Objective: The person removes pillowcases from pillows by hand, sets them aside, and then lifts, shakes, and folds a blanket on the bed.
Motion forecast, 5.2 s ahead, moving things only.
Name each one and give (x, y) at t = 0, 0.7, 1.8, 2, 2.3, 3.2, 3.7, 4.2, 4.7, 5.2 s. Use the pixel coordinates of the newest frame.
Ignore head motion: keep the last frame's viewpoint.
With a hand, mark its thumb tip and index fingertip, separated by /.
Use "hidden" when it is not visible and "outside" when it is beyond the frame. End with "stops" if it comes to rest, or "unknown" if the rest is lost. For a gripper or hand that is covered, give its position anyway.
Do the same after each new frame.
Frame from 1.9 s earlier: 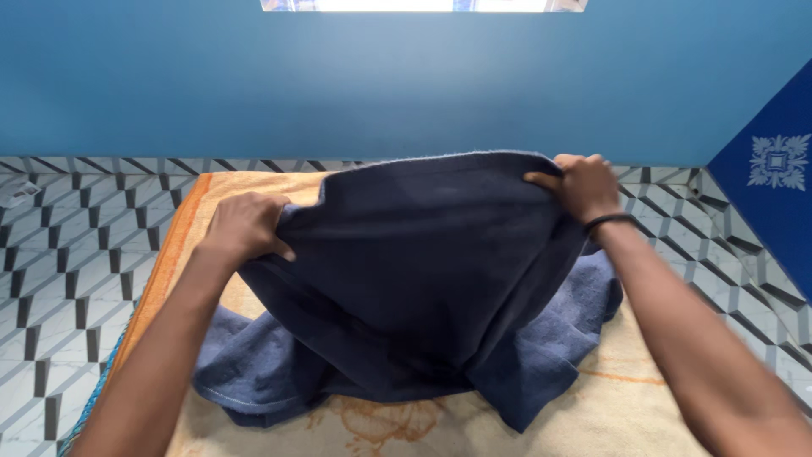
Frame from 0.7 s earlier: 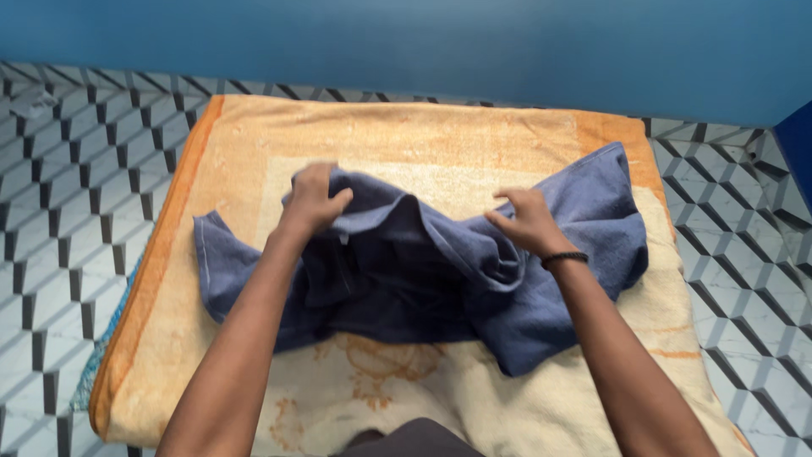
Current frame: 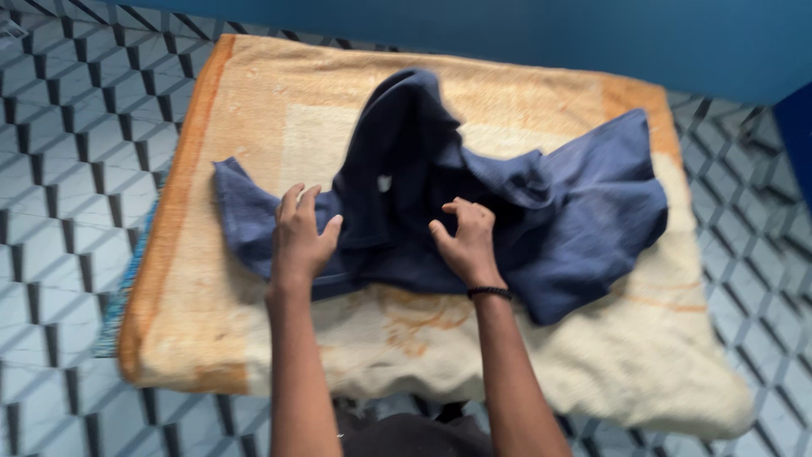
dark blue blanket: (425, 209) (494, 229) (494, 229) (494, 229) (494, 229) (306, 196) (205, 111) (189, 84) (175, 98) (175, 108)
left hand: (337, 219)/(316, 186) (228, 228)/(215, 200) (63, 110)/(68, 106) (45, 94)/(52, 94) (45, 49)/(54, 47) (208, 78)/(226, 72) (183, 129)/(221, 124) (151, 122)/(162, 122) (152, 130)/(155, 134) (138, 151)/(142, 160)
right hand: (433, 224)/(447, 206) (320, 238)/(335, 217) (148, 165)/(164, 167) (146, 157)/(162, 159) (159, 123)/(181, 123) (199, 196)/(213, 191) (168, 120)/(171, 119) (121, 98)/(127, 106) (80, 134)/(102, 152) (80, 149)/(104, 176)

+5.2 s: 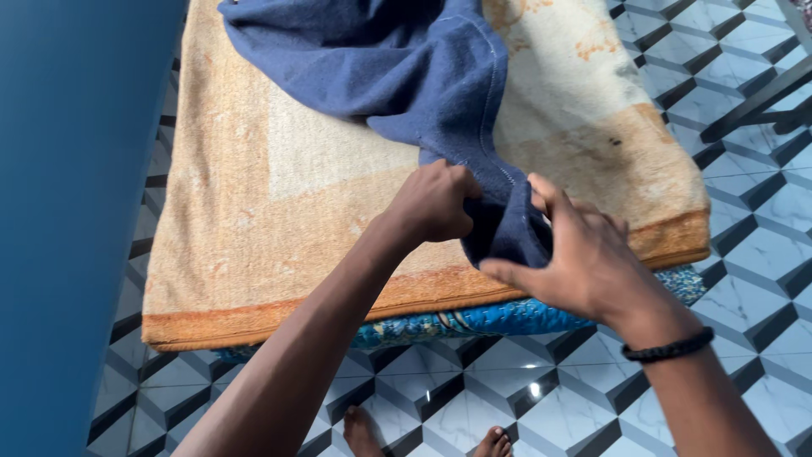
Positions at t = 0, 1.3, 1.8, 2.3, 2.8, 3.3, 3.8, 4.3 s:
dark blue blanket: (406, 76) (427, 83) (438, 73) (419, 80) (395, 95) (393, 99) (389, 83) (358, 126)
left hand: (457, 216)/(473, 198) (501, 217)/(503, 204) (482, 185)/(490, 174) (451, 162)/(444, 172) (444, 198)/(440, 194) (456, 202)/(459, 167) (420, 139)/(417, 131) (343, 278)/(341, 218)
right hand: (496, 272)/(541, 187) (546, 235)/(546, 208) (591, 238)/(573, 204) (665, 213)/(648, 203) (458, 244)/(482, 202) (475, 191)/(489, 202) (603, 169)/(608, 180) (566, 179)/(574, 171)

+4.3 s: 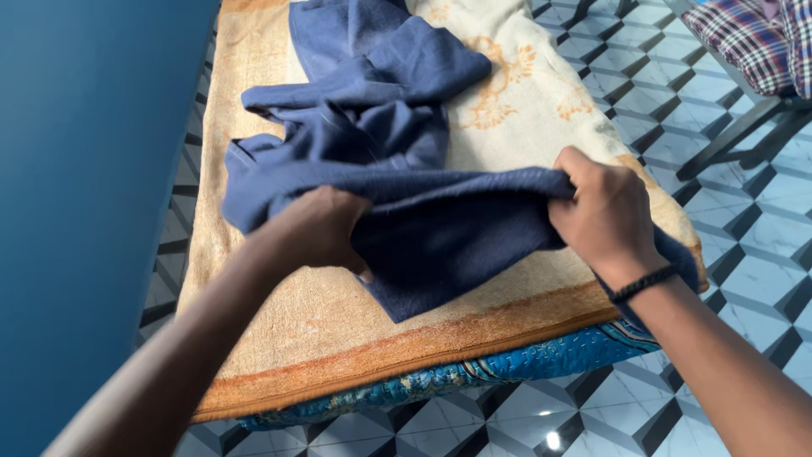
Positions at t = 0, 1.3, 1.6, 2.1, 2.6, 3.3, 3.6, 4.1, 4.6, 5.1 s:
dark blue blanket: (381, 146) (345, 166) (332, 164) (364, 152) (358, 122) (385, 144) (388, 118) (383, 179) (380, 180) (376, 167)
left hand: (365, 278)/(363, 227) (392, 287)/(384, 257) (410, 274)/(392, 234) (356, 199)/(359, 188) (305, 144)/(306, 155) (310, 152)/(307, 161) (298, 121)/(291, 130) (334, 279)/(331, 265) (399, 251)/(387, 225) (415, 239)/(413, 195)
right hand: (556, 186)/(562, 179) (475, 251)/(466, 250) (503, 297)/(485, 285) (583, 277)/(589, 278) (518, 174)/(558, 105) (503, 196)/(518, 190) (581, 157)/(592, 158) (568, 227)/(560, 218) (541, 246)/(534, 243) (541, 243)/(531, 234)

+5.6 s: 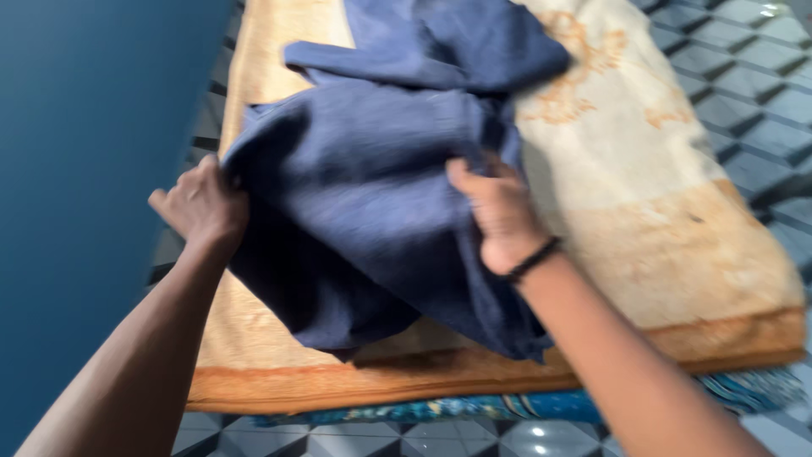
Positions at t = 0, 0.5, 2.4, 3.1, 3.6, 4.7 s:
dark blue blanket: (400, 165) (412, 151) (464, 123) (479, 126) (495, 129) (503, 132)
left hand: (246, 188)/(226, 180) (272, 274)/(271, 228) (553, 176)/(541, 175) (593, 289)/(608, 221) (497, 216)/(507, 208) (296, 216)/(305, 192)
right hand: (451, 169)/(448, 156) (314, 289)/(285, 274) outside (685, 258)/(650, 230) outside/(783, 299) (389, 232)/(371, 198)

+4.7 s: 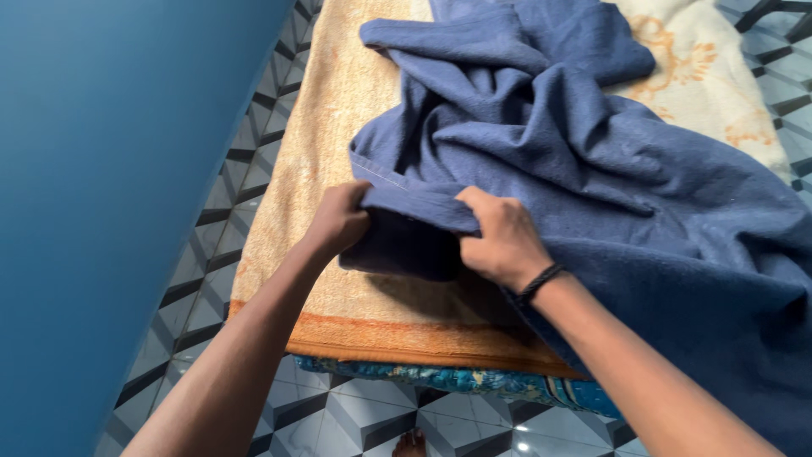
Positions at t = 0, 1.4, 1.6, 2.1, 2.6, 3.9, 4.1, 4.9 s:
dark blue blanket: (558, 159) (448, 204) (472, 204) (472, 204) (472, 204) (508, 249) (515, 240) (561, 110)
left hand: (369, 208)/(379, 187) (246, 302)/(246, 286) (276, 282)/(276, 256) (370, 251)/(368, 216) (615, 230)/(594, 171) (648, 243)/(600, 240) (684, 246)/(617, 244) outside
right hand: (470, 232)/(455, 199) (388, 340)/(398, 312) (389, 321)/(402, 287) (487, 285)/(520, 258) (688, 258)/(725, 231) (727, 215)/(696, 234) (759, 210)/(721, 228) outside

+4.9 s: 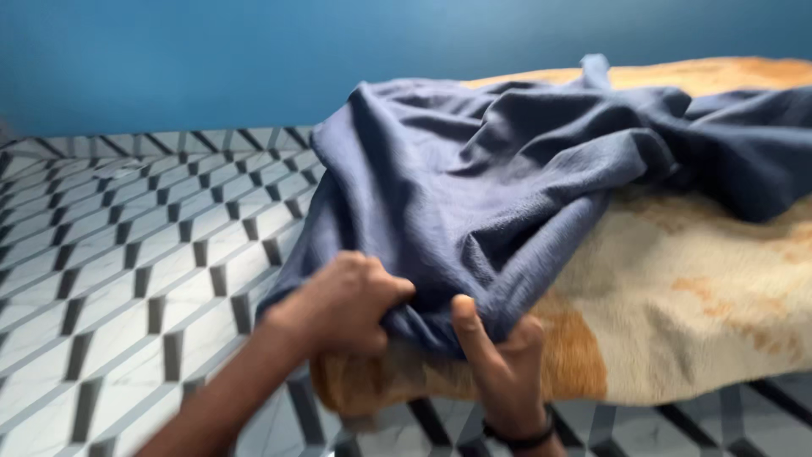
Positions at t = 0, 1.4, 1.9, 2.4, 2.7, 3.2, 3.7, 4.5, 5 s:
dark blue blanket: (520, 178) (500, 180) (482, 180) (474, 177) (479, 187) (475, 200) (473, 189) (478, 184) (479, 191)
left hand: (372, 318)/(382, 300) (465, 280)/(466, 269) (505, 267)/(495, 274) (495, 254)/(492, 254) (518, 271)/(512, 239) (626, 298)/(624, 280) (632, 296)/(624, 287) (769, 219)/(713, 252) (634, 258)/(626, 255)
right hand: (462, 297)/(453, 302) (553, 262)/(521, 274) (580, 223)/(552, 233) (565, 212)/(574, 230) (619, 239)/(629, 247) (687, 257)/(682, 283) (663, 237)/(656, 239) (748, 259)/(728, 253) (681, 248)/(649, 266)

